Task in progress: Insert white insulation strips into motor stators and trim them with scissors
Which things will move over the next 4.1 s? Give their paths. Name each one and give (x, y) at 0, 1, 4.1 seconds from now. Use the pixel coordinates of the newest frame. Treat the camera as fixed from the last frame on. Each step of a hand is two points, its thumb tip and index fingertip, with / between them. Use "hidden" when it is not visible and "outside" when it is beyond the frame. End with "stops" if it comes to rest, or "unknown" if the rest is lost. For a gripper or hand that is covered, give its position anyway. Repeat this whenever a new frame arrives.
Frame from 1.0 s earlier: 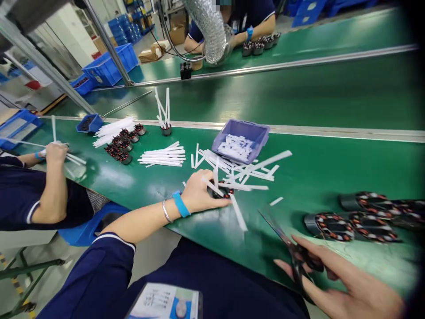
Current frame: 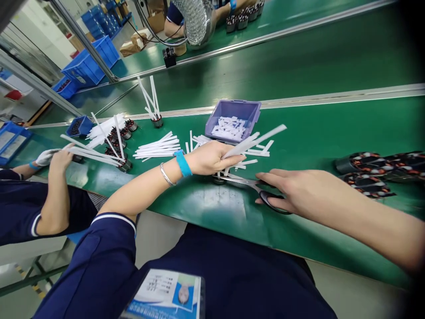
black-handled scissors: (258, 187) hidden outside
copper-wound motor stator: (219, 177) (213, 180) (286, 193)
left hand: (246, 159)/(224, 165) (242, 160)/(231, 169) (303, 218)/(300, 177)

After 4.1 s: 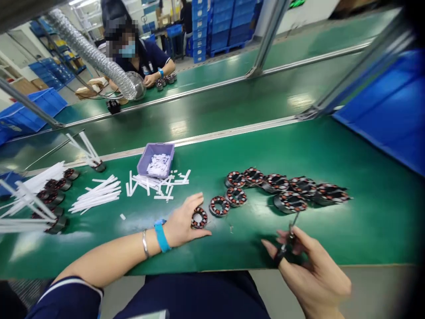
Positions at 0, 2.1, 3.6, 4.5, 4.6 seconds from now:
black-handled scissors: (287, 244) (230, 225) (187, 241) (214, 245) (218, 245)
copper-wound motor stator: (99, 166) (169, 221) (159, 229) (163, 224) (165, 221)
left hand: (212, 236)/(204, 201) (182, 239)/(166, 220) (185, 221)/(165, 218) (155, 223)/(157, 205) (175, 249)/(170, 207)
right hand: (272, 236)/(295, 220) (219, 227)/(222, 202) (191, 250)/(193, 239) unknown

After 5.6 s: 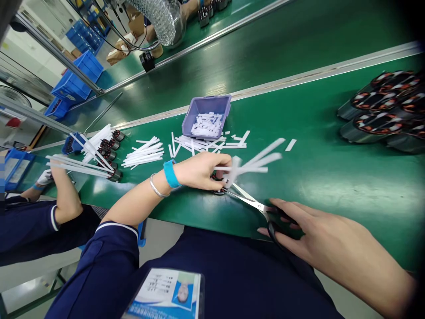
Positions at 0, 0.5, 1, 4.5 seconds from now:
black-handled scissors: (264, 210) (261, 208) (249, 204) hidden
copper-wound motor stator: (115, 175) (115, 175) (115, 175) (205, 184)
bunch of long white insulation strips: (86, 160) (86, 160) (86, 160) (215, 159)
left hand: (222, 185)/(224, 179) (191, 150)/(190, 148) (228, 180)/(232, 161) (225, 204)/(202, 155)
right hand: (273, 219)/(270, 203) (265, 217)/(267, 201) (247, 219)/(258, 201) unknown

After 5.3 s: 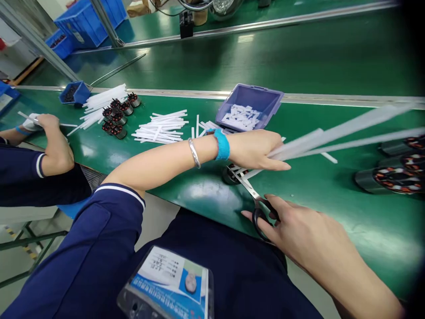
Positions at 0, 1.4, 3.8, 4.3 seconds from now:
black-handled scissors: (256, 198) (268, 195) (309, 214) (309, 214)
copper-wound motor stator: (231, 175) (237, 171) outside outside
bunch of long white insulation strips: (312, 142) (326, 133) hidden hidden
left hand: (288, 171)/(262, 163) (276, 164)/(267, 159) (300, 181)/(311, 150) outside
right hand: (253, 208)/(268, 206) (272, 201)/(276, 191) outside outside

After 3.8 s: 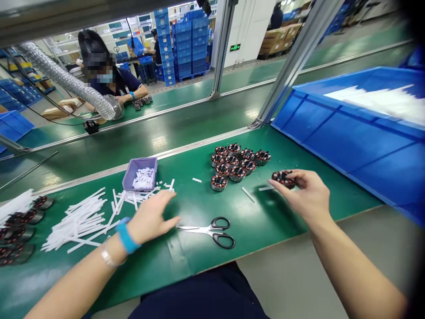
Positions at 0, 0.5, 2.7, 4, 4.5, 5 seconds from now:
copper-wound motor stator: (284, 179) (261, 166) hidden hidden hidden hidden
cluster of trimmed stators: hidden hidden hidden (237, 161) (236, 164) (180, 127)
left hand: (180, 216)/(177, 194) (236, 185)/(219, 147) unknown
right hand: (269, 175)/(282, 175) (249, 169)/(257, 165) (172, 125)/(171, 122) (243, 162)/(232, 157) (242, 163)/(231, 167) (181, 130)/(177, 129)

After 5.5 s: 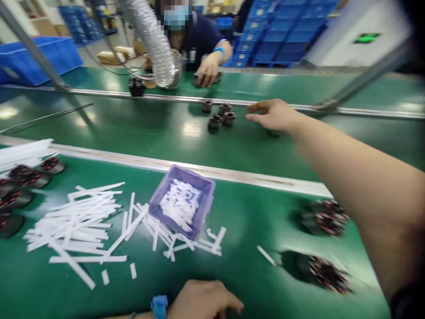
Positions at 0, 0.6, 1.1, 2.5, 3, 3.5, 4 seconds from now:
cluster of trimmed stators: (282, 130) (321, 119) (321, 119) (321, 119) (321, 119) hidden hidden
pair of trimmed stators: (325, 217) (325, 217) (315, 210) (344, 127) stops
left hand: outside outside/(236, 310) outside/(237, 308) outside/(238, 303) outside/(234, 313) outside (77, 270)/(84, 254)
right hand: (246, 113)/(248, 112) (333, 262)/(323, 243) (322, 212)/(329, 215) (290, 193)/(284, 187) outside outside outside

